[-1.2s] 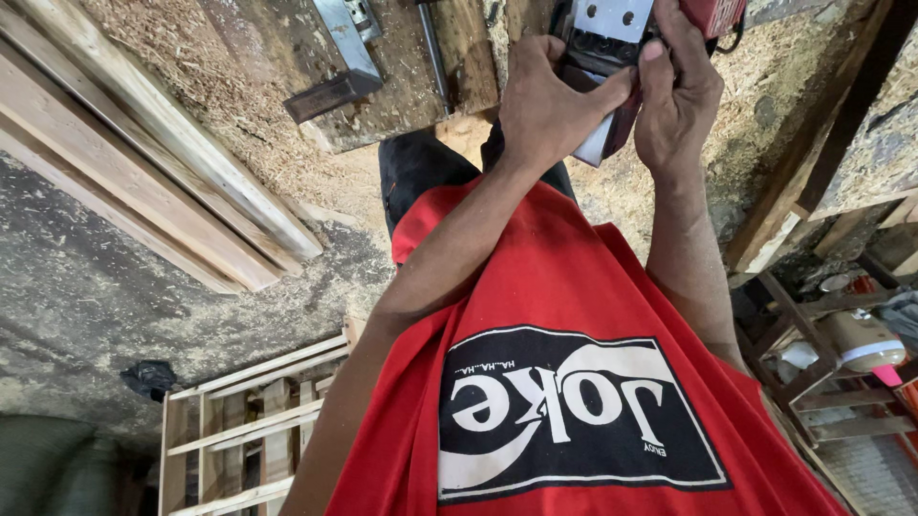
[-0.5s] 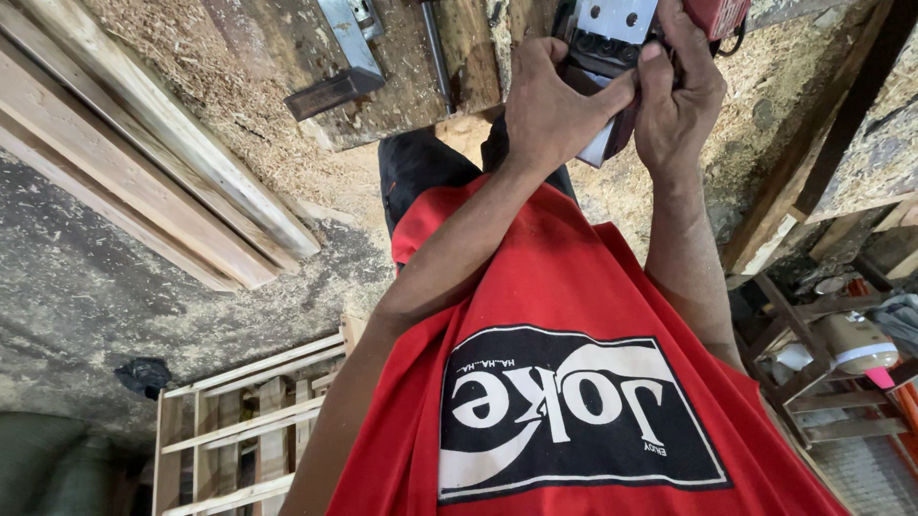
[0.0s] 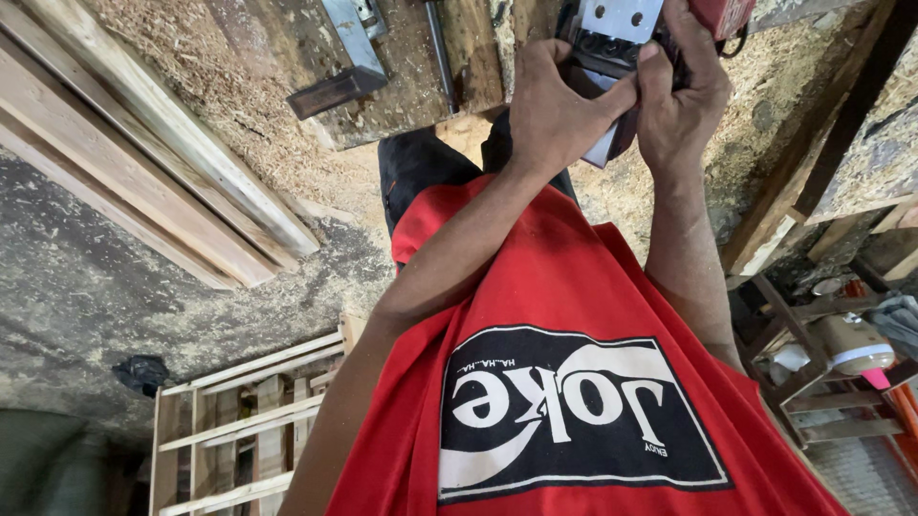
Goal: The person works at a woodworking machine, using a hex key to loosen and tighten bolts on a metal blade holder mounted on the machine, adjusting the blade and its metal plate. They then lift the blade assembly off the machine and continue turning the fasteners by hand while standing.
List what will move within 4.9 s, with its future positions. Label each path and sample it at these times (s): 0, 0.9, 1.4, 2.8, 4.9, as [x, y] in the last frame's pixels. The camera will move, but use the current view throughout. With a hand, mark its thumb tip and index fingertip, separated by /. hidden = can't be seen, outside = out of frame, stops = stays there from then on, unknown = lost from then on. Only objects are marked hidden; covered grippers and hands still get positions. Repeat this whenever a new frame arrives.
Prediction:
red electric planer with metal sole: [612, 60] [611, 65] [614, 65] [616, 64] [598, 47]
left hand: [634, 87]/[561, 52] [575, 50]/[570, 38] [580, 56]/[579, 50] [595, 68]/[594, 57] [433, 7]/outside
right hand: [657, 49]/[671, 0] [651, 57]/[664, 10] [652, 59]/[661, 14] [647, 63]/[648, 69] [661, 7]/[645, 39]

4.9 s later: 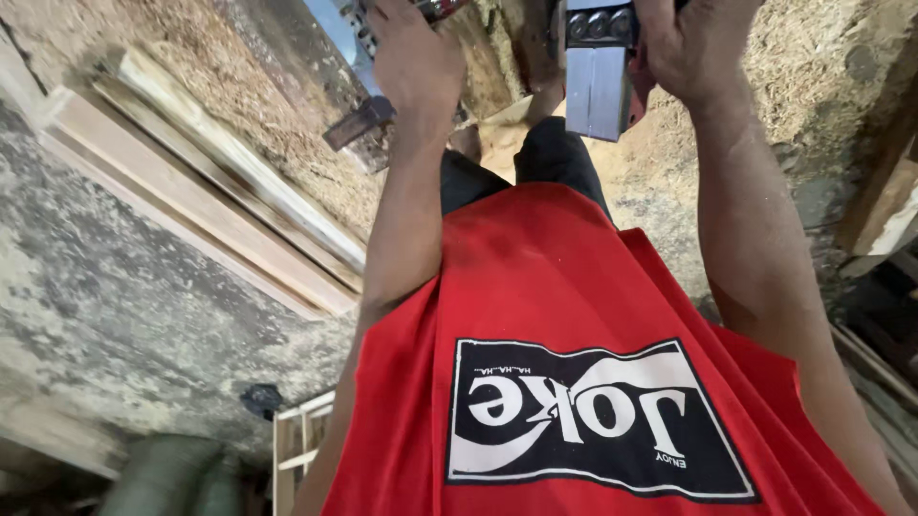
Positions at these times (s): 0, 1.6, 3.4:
red electric planer with metal sole: [600, 32] [590, 35] [616, 58]
small flat metal blade: [438, 9] [581, 6] hidden
left hand: [443, 34]/outside [584, 24]/outside unknown
right hand: outside/[648, 12] outside/[633, 17] [660, 13]/[672, 34]

